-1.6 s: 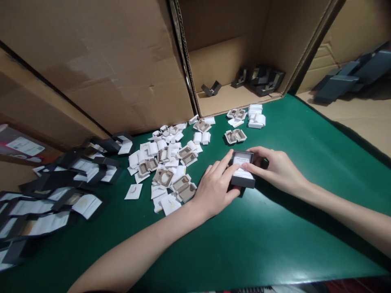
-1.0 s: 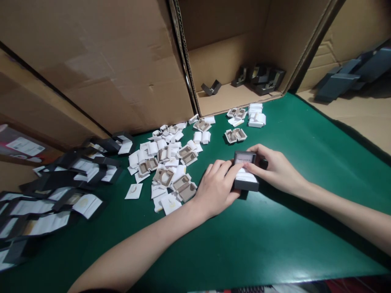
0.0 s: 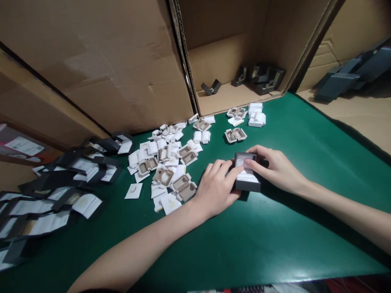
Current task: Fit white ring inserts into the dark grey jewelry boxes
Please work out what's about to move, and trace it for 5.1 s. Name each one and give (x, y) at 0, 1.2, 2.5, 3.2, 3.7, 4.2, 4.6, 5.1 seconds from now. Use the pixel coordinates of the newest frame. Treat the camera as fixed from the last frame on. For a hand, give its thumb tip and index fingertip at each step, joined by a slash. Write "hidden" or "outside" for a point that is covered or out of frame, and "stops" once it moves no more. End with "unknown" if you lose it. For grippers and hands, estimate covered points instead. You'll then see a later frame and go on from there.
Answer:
dark grey jewelry box with white lining: (247, 173) (248, 180) (98, 148) stops
dark grey hinged jewelry box: hidden hidden hidden hidden hidden hidden (330, 102) (298, 118)
left hand: (238, 187)/(243, 169) (238, 178)/(238, 154) (86, 140)/(67, 124) (170, 139)/(168, 131) (168, 138)/(166, 130) stops
right hand: (246, 160)/(244, 160) (248, 168)/(245, 165) (253, 170)/(245, 170) (277, 130)/(284, 113) unknown

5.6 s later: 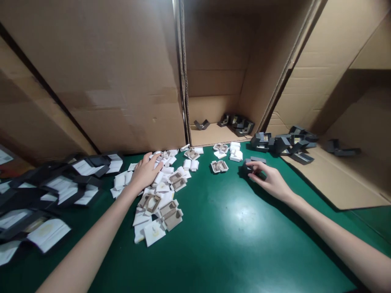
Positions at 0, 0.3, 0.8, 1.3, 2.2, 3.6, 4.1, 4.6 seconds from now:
dark grey hinged jewelry box: (255, 166) (250, 170) (250, 170) (250, 170) (251, 173) (249, 184) (251, 188) (249, 181)
dark grey hinged jewelry box: hidden hidden (282, 143) (265, 155) (271, 161) stops
flat white lid liner: (220, 155) (220, 155) (220, 155) (220, 155) (220, 155) (220, 155) (222, 158) (220, 163)
left hand: (161, 162)/(159, 155) (162, 153)/(164, 149) (231, 193)/(236, 177) (232, 186)/(233, 172) (232, 186)/(240, 177) (222, 176)/(234, 162) (229, 175)/(230, 163) (222, 163)/(221, 156)
right hand: (250, 174)/(247, 166) (251, 180)/(244, 175) (270, 157)/(267, 151) (266, 157)/(263, 155) (258, 172)/(244, 169) (247, 175)/(246, 173) (246, 179)/(244, 177) (250, 174)/(247, 170)

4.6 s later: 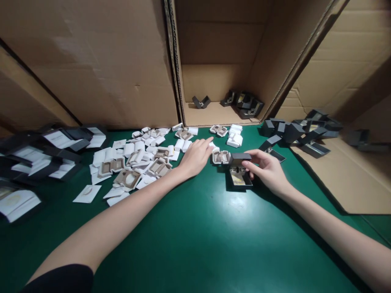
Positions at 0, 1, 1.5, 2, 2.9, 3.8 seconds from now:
flat white lid liner: (213, 147) (236, 166) (239, 172) (238, 169) (238, 170) (235, 168)
left hand: (213, 148)/(214, 140) (234, 175)/(231, 174) (237, 179)/(234, 177) (233, 172)/(229, 173) (235, 180)/(231, 177) (232, 176)/(227, 176)
right hand: (243, 163)/(242, 157) (244, 163)/(245, 156) (244, 166)/(242, 158) (244, 167)/(241, 158) (242, 168)/(241, 156) (245, 172)/(240, 171)

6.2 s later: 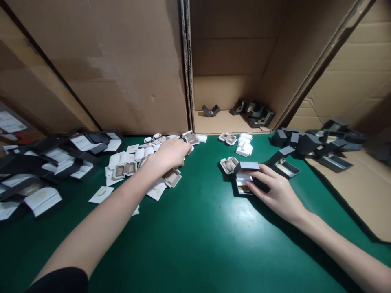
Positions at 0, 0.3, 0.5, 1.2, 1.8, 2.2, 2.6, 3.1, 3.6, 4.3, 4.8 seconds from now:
white padded ring insert: hidden hidden hidden (201, 158) (248, 186) (253, 185) (255, 178) (253, 175) (249, 180) (247, 192) (249, 183)
left hand: (180, 161)/(187, 156) (189, 152)/(188, 149) (190, 152)/(189, 148) (197, 163)/(208, 154) (241, 184)/(260, 179) (252, 192)/(270, 173) (252, 189)/(253, 163) (252, 184)/(251, 163) (253, 205)/(239, 152) (246, 199)/(242, 158) (244, 200)/(244, 158)
right hand: (250, 183)/(243, 177) (249, 183)/(244, 179) (250, 183)/(244, 179) (251, 184)/(244, 180) (252, 190)/(254, 179) (253, 191)/(257, 180) (260, 192)/(271, 180) (258, 190)/(265, 180) (252, 192)/(254, 184) (253, 202)/(250, 193) (254, 191)/(252, 188)

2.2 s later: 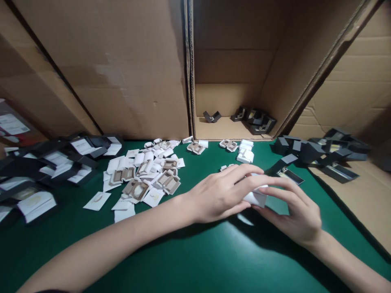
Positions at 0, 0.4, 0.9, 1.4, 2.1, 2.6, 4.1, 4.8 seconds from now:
white padded ring insert: (256, 196) (258, 188) (256, 185) (252, 190) (249, 203) (251, 193) (262, 193) (266, 193)
left hand: (255, 203)/(274, 183) (254, 200)/(256, 172) (254, 194)/(254, 171) (255, 217)/(241, 160) (248, 210)/(244, 165) (246, 211)/(246, 165) (238, 192)/(241, 172) (239, 196)/(239, 183)
right hand: (256, 202)/(260, 190) (263, 203)/(275, 190) (261, 201)/(269, 190) (255, 203)/(257, 194) (255, 214)/(253, 204) (257, 201)/(254, 198) (265, 203)/(266, 188) (267, 201)/(274, 195)

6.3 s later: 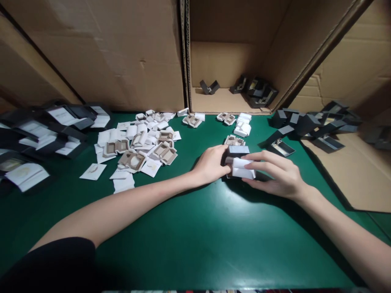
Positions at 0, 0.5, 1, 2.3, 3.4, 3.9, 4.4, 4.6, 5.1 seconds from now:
dark grey hinged jewelry box: (238, 160) (237, 160) (237, 160) (236, 157) (236, 157) (237, 156) (238, 157) (240, 156) (243, 153)
flat white lid liner: hidden hidden hidden (234, 155) (233, 154) (234, 153) (236, 155) (240, 156) (242, 151)
white padded ring insert: (244, 168) (246, 176) (241, 169) (237, 166) (233, 165) (234, 165) (232, 165) (234, 164) (235, 159)
left hand: (229, 167)/(233, 158) (229, 167)/(232, 159) (228, 164)/(233, 157) (226, 159)/(237, 151) (227, 155)/(235, 147) (223, 156)/(232, 148) (225, 152)/(236, 147) (233, 153)/(236, 146) (235, 163)/(236, 159)
right hand: (247, 177)/(246, 170) (249, 182)/(249, 173) (245, 177)/(244, 168) (244, 176)/(240, 168) (241, 170)/(231, 161) (247, 163)/(236, 162) (245, 166)/(240, 162) (251, 161)/(243, 158) (248, 162)/(243, 159)

